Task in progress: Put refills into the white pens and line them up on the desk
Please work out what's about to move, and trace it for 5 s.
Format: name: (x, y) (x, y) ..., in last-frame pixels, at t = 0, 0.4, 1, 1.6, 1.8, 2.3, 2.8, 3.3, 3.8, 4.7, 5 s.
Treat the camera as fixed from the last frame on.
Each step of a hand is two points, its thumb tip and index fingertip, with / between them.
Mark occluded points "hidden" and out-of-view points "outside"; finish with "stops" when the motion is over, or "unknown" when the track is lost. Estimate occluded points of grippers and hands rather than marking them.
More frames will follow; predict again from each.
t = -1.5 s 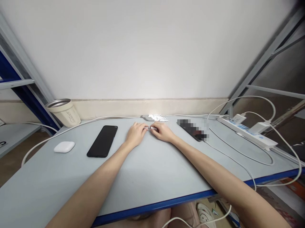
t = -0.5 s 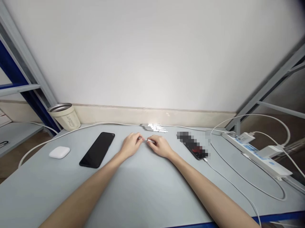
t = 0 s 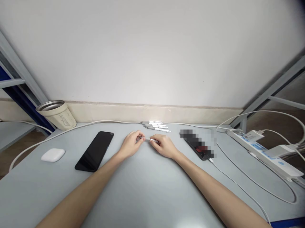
white pen with grey grip: (151, 140) (151, 141) (151, 140) (150, 139) (150, 139) (156, 128) (150, 134) (148, 140) (154, 132) stops
right hand: (152, 141)/(150, 143) (152, 141)/(150, 144) (151, 141)/(150, 143) (150, 141)/(149, 142) (150, 140)/(150, 144) (158, 130)/(156, 134) (153, 135)/(150, 137) (150, 141)/(148, 144) (157, 132)/(155, 130) (157, 131)/(157, 132) (157, 132)/(157, 133)

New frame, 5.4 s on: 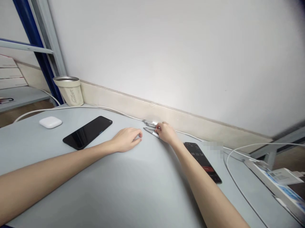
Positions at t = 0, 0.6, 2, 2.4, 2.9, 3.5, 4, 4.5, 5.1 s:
white pen with grey grip: (154, 127) (154, 129) (156, 126) (152, 126) (151, 126) (150, 131) (149, 135) (148, 140) (148, 141)
left hand: (141, 138)/(141, 139) (141, 139)/(141, 139) (140, 136)/(140, 133) (140, 135)/(140, 135) (140, 134)/(141, 134) (141, 135)/(140, 135) (140, 135)/(141, 129) (142, 136)/(142, 139) (144, 138)/(141, 142)
right hand: (157, 130)/(157, 130) (157, 134)/(157, 136) (158, 130)/(151, 134) (154, 130)/(150, 136) (154, 130)/(150, 136) (153, 132)/(151, 140) (151, 136)/(152, 142) (149, 139)/(150, 145) (148, 140)/(149, 146)

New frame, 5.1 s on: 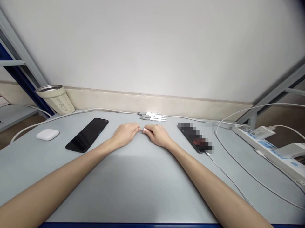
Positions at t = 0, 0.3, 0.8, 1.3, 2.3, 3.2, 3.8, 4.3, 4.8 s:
left hand: (140, 129)/(138, 132) (138, 127)/(137, 134) (139, 126)/(135, 132) (140, 128)/(137, 133) (141, 127)/(140, 130) (138, 127)/(140, 125) (139, 127)/(139, 127) (141, 129)/(140, 126) (140, 127)/(139, 129)

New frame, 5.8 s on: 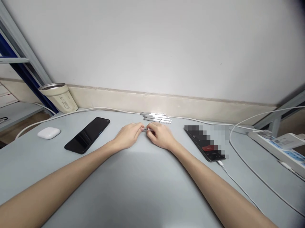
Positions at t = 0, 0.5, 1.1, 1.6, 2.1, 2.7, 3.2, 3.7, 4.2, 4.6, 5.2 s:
left hand: (142, 128)/(144, 132) (140, 127)/(142, 128) (141, 128)/(142, 129) (137, 124)/(140, 125) (139, 126)/(142, 127) (134, 126)/(140, 126) (137, 128)/(143, 126) (135, 129)/(141, 126) (137, 128)/(144, 127) (138, 129)/(146, 126) (141, 129)/(143, 128)

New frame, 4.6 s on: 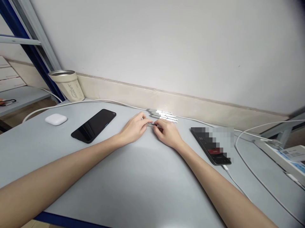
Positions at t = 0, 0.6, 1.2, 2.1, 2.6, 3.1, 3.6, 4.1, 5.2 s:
white pen with grey grip: (152, 124) (152, 124) (151, 126) (154, 126) (154, 124) (154, 124) (169, 113) (169, 113) (153, 125)
left hand: (146, 124)/(153, 122) (148, 124)/(150, 124) (149, 126)/(151, 126) (147, 120)/(146, 123) (146, 122)/(148, 121) (148, 125)/(149, 121) (147, 125)/(147, 122) (148, 124)/(147, 123) (148, 121)/(146, 127)
right hand: (156, 127)/(154, 127) (154, 126)/(151, 125) (153, 127)/(149, 127) (155, 127)/(152, 125) (155, 126)/(152, 124) (156, 125)/(153, 124) (169, 115)/(167, 119) (169, 115)/(167, 119) (154, 126)/(152, 126)

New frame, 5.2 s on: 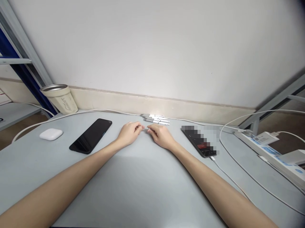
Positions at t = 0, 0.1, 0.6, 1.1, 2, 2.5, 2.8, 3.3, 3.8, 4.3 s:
white pen with grey grip: (148, 129) (148, 127) (148, 129) (153, 128) (174, 118) (180, 119) stops
white pen with grey grip: hidden hidden hidden hidden (157, 119) (153, 117) (165, 116) (158, 120) (149, 130) (149, 131)
left hand: (143, 126)/(141, 131) (142, 125)/(141, 130) (142, 125)/(140, 131) (144, 127)/(146, 123) (144, 132)/(147, 132) (144, 134)/(146, 135) (145, 134)/(147, 136) (146, 132)/(147, 129) (145, 131)/(147, 127) (146, 130)/(144, 133)
right hand: (149, 130)/(147, 130) (150, 128)/(149, 129) (150, 129)/(152, 134) (155, 128)/(162, 133) (170, 119)/(168, 119) (154, 119)/(154, 121) (159, 116)/(164, 126) (154, 122)/(160, 130) (151, 132)/(151, 133) (147, 133)/(151, 136)

